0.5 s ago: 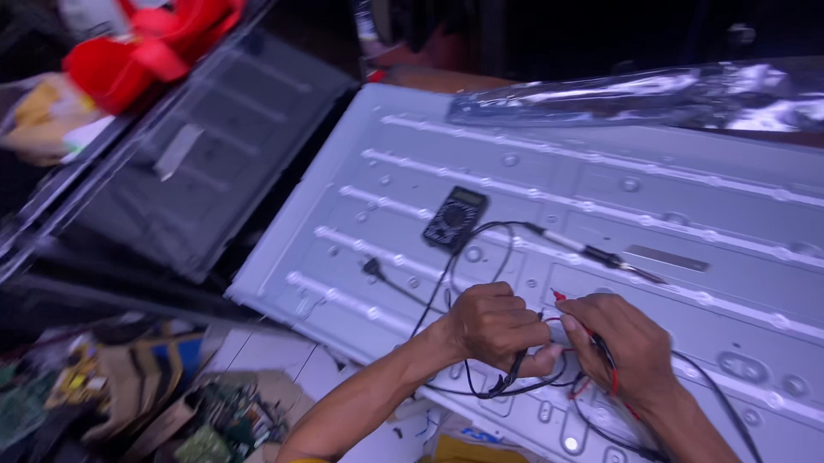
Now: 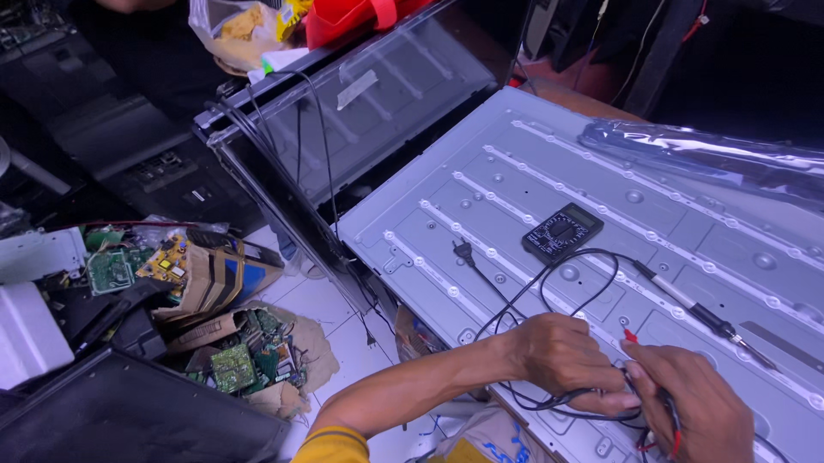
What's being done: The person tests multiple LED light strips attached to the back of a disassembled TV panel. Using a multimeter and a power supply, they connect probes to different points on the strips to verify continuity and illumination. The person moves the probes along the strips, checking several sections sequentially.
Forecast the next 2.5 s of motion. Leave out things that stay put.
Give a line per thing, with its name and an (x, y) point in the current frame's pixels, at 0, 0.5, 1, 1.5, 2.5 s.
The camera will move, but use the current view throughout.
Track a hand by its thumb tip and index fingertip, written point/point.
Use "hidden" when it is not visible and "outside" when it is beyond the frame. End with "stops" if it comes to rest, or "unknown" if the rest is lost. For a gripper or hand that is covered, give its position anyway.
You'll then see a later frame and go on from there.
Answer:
red test probe: (651, 381) (736, 376) (728, 378) (721, 387) (707, 385)
black test probe with lead: (573, 395) (634, 386) (636, 395) (636, 382) (638, 387)
left hand: (634, 400)/(604, 382) (706, 422)/(672, 381) (702, 416)/(666, 392) (701, 390)/(652, 375) (699, 394)/(657, 381)
right hand: (633, 367)/(624, 346) (729, 368)/(713, 351) (694, 381)/(693, 365) (686, 389)/(692, 370) (682, 395)/(684, 371)

